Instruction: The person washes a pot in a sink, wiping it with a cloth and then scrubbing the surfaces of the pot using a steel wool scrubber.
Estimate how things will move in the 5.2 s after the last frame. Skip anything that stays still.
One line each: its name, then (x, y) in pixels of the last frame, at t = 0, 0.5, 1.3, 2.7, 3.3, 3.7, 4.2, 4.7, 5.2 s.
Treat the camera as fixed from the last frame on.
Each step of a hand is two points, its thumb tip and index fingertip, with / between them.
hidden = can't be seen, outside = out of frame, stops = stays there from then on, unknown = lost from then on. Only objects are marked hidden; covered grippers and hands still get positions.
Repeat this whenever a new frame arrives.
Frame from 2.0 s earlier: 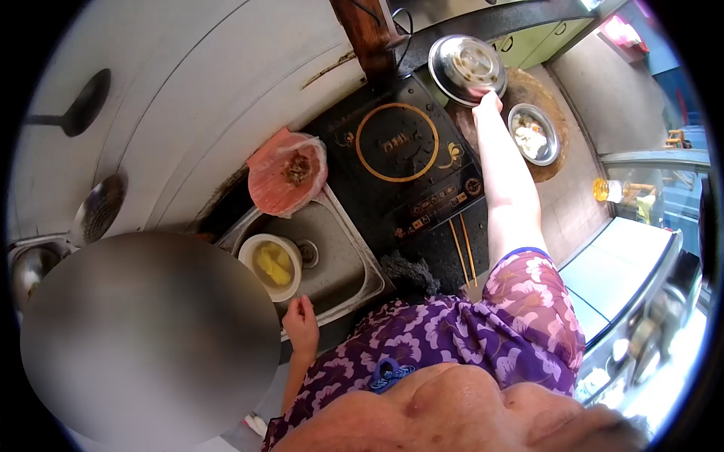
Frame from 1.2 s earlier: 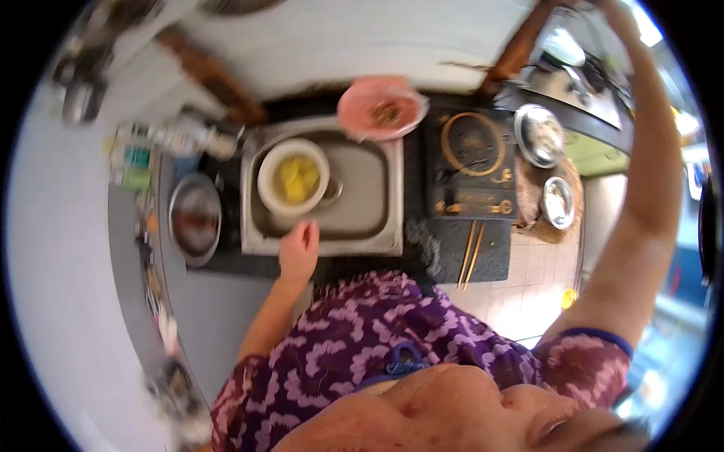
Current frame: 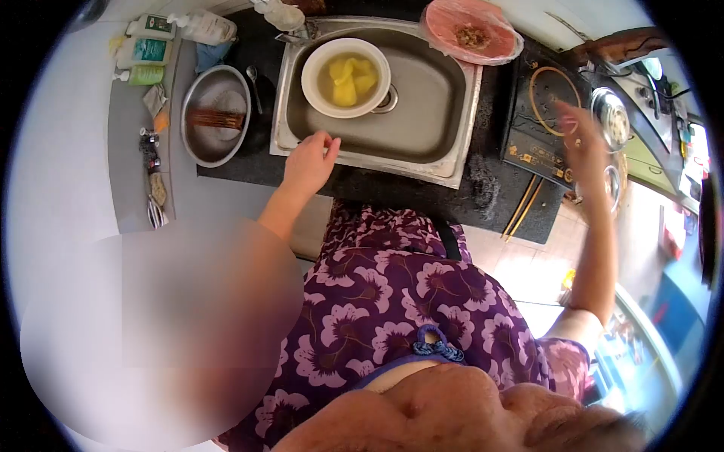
yellow cloth: (350, 80) (352, 77) (328, 99) (338, 116) (337, 115) (323, 107) (365, 125) (367, 135) (368, 147)
left hand: (339, 142)/(329, 147) (311, 118)/(308, 120) (331, 86)/(341, 93) (337, 114)/(339, 113) (320, 96)/(332, 103) (337, 132)/(342, 123) (324, 90)/(315, 87) (337, 81)/(331, 77) (387, 93)/(380, 81)
right hand: (564, 122)/(562, 103) (325, 90)/(334, 84) (326, 80)/(326, 81) (340, 111)/(349, 97) (358, 113)/(364, 107) (349, 114)/(350, 105) (350, 109)/(352, 107) (358, 118)/(353, 122) (357, 117)/(347, 115)

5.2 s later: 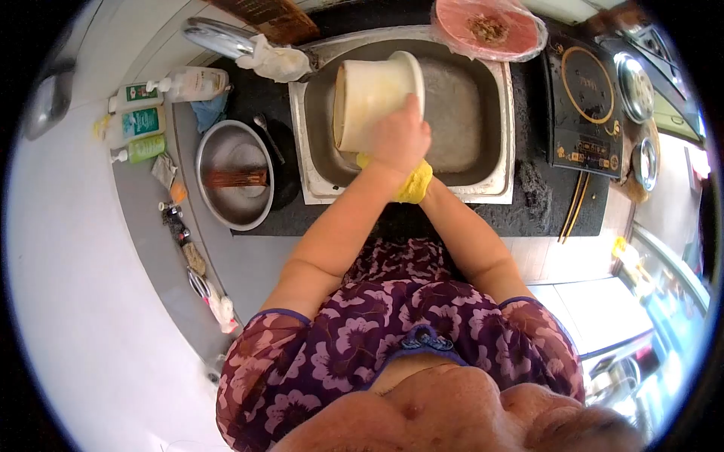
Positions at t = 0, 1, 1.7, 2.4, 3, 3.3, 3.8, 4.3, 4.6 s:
white ceramic pot: (377, 104) (402, 138) (361, 118) (245, 124) (245, 124) (245, 124) (347, 117) (365, 115) (373, 109)
yellow cloth: (412, 184) (459, 195) (416, 169) (174, 100) (178, 95) (185, 116) (386, 144) (395, 122) (379, 119)
left hand: (422, 123)/(410, 110) (371, 169)/(366, 163) (346, 151)/(338, 143) (155, 102)/(148, 84) (162, 98)/(156, 83) (162, 101)/(154, 86) (333, 156)/(349, 141) (337, 116)/(331, 108) (353, 106)/(348, 92)
right hand: (390, 151)/(380, 152) (433, 190)/(441, 182) (399, 172)/(398, 160) (159, 113)/(162, 102) (158, 104)/(161, 96) (179, 134)/(170, 128) (359, 137)/(361, 134) (383, 116)/(381, 111) (362, 123)/(361, 113)

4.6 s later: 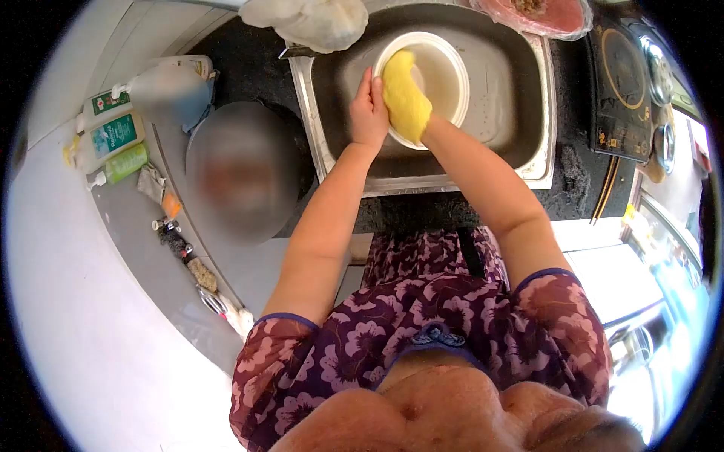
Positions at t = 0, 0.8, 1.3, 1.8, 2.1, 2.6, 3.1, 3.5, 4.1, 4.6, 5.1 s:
white ceramic pot: (424, 89) (417, 99) (424, 113) (424, 110) (425, 110) (422, 113) (429, 109) (430, 110) (416, 116) (403, 117) (410, 111)
yellow cloth: (406, 97) (437, 73) (403, 114) (416, 111) (409, 106) (415, 91) (422, 121) (409, 138) (433, 114) (415, 119) (415, 119)
left hand: (381, 83)/(372, 66) (377, 95)/(374, 71) (374, 95)/(367, 84) (381, 105)/(371, 85) (379, 109)/(370, 85) (375, 109)/(369, 79) (378, 107)/(374, 75) (377, 108)/(375, 76) (358, 129)/(343, 99) (347, 143)/(324, 124) (346, 136)/(323, 117)
right hand: (386, 102)/(382, 91) (434, 113)/(434, 95) (406, 103)/(404, 101) (399, 122)/(401, 113) (390, 120)/(386, 110) (432, 111)/(419, 102) (420, 125)/(413, 113) (408, 137)/(410, 125) (446, 130)/(446, 115) (431, 130)/(429, 117) (428, 99)/(419, 88)

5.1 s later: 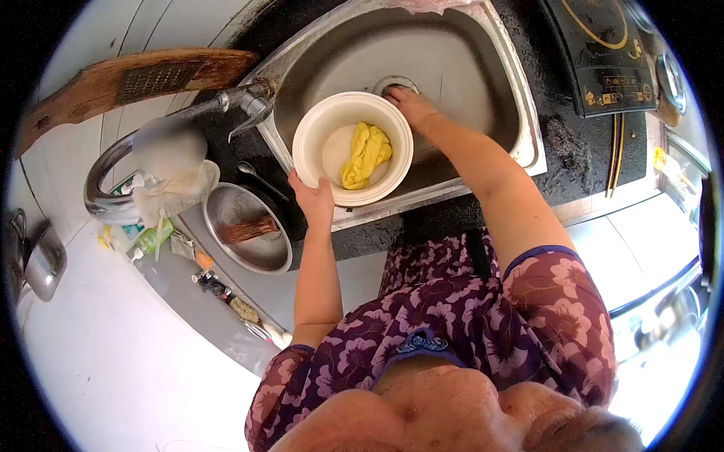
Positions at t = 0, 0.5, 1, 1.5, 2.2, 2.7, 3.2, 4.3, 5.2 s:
white ceramic pot: (353, 148) (355, 150) (355, 150) (355, 150) (355, 150) (368, 138) (369, 130) (351, 138) (368, 152)
yellow cloth: (365, 155) (365, 155) (365, 155) (365, 155) (365, 155) (365, 155) (348, 123) (388, 145) (350, 96)
left hand: (320, 177)/(296, 165) (326, 180)/(300, 170) (327, 180)/(301, 169) (327, 181)/(301, 169) (327, 180)/(300, 169) (335, 165)/(310, 154) (336, 148)/(312, 128) (401, 168)/(390, 144) (363, 158)/(362, 145)
right hand: (396, 109)/(386, 99) (433, 85)/(429, 76) (399, 102)/(388, 92) (400, 107)/(390, 98) (396, 111)/(392, 110) outside (351, 143)/(351, 127) (394, 140)/(393, 117) (366, 108)/(372, 95)

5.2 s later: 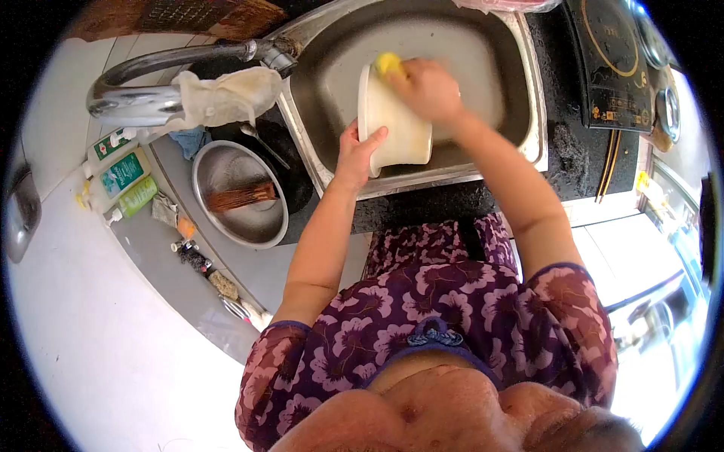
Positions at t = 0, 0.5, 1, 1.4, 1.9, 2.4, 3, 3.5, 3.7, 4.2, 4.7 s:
white ceramic pot: (393, 124) (387, 120) (376, 99) (367, 124) (365, 113) (376, 126) (363, 137) (368, 98) (374, 106) (392, 110) (392, 111)
yellow cloth: (390, 66) (433, 68) (433, 92) (391, 90) (444, 68) (360, 101) (431, 126) (420, 124) (427, 95) (466, 99) (470, 103)
steel wool scrubber: (568, 155) (568, 155) (568, 155) (568, 155) (568, 155) (568, 155) (568, 155) (568, 155) (568, 155) (568, 155) (516, 123)
left hand: (388, 129)/(386, 116) (346, 121)/(355, 107) (352, 108)/(364, 95) (353, 135)/(354, 117) (342, 128)/(350, 112) (376, 162)/(368, 121) (318, 172)/(325, 139) (395, 137)/(387, 109) (407, 146)/(406, 112) (429, 157)/(425, 130) (343, 107)/(333, 98)
right hand: (396, 82)/(402, 71) (405, 49)/(393, 56) (407, 120)/(413, 90) (383, 65)/(387, 57) (434, 87)/(438, 55) (364, 121)/(344, 96) (434, 96)/(403, 98) (399, 123)/(429, 103) (403, 95)/(425, 78) (467, 112)/(478, 92) (504, 133)/(514, 113)

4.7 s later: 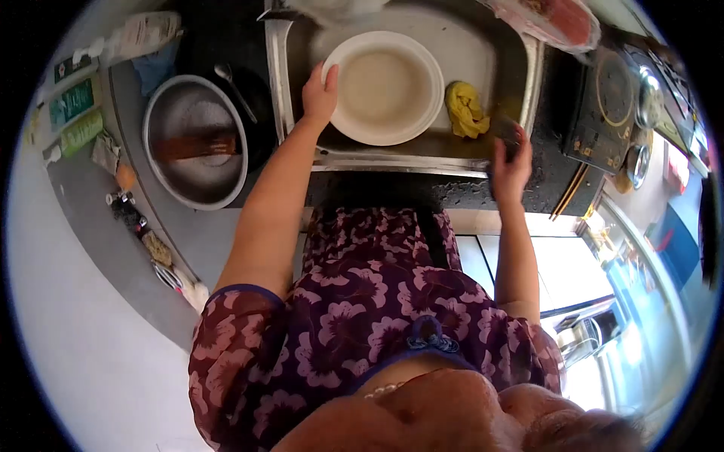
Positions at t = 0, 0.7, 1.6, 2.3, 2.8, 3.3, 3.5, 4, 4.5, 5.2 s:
white ceramic pot: (382, 88) (394, 87) (401, 87) (400, 84) (403, 89) (406, 93) (398, 83) (392, 89) (399, 91) (403, 88)
steel wool scrubber: (508, 133) (364, 68) (379, 71) (404, 84) (394, 96) (384, 109) (395, 51) (403, 67) (404, 58) (400, 100)
left hand: (335, 70)/(326, 59) (346, 80)/(332, 57) (351, 82)/(341, 56) (350, 82)/(341, 57) (210, 163)/(220, 119) (321, 119)/(309, 96) (358, 101)/(329, 82) (349, 76)/(352, 40) (366, 72)/(381, 38) (364, 74)/(366, 40)
right hand: (496, 140)/(511, 125) (373, 79)/(368, 75) (389, 71)/(382, 65) (409, 79)/(406, 78) (411, 83)/(402, 75) (394, 111)/(388, 101) (389, 76)/(379, 67) (405, 88)/(401, 85) (411, 87)/(407, 80) (402, 108)/(400, 101)

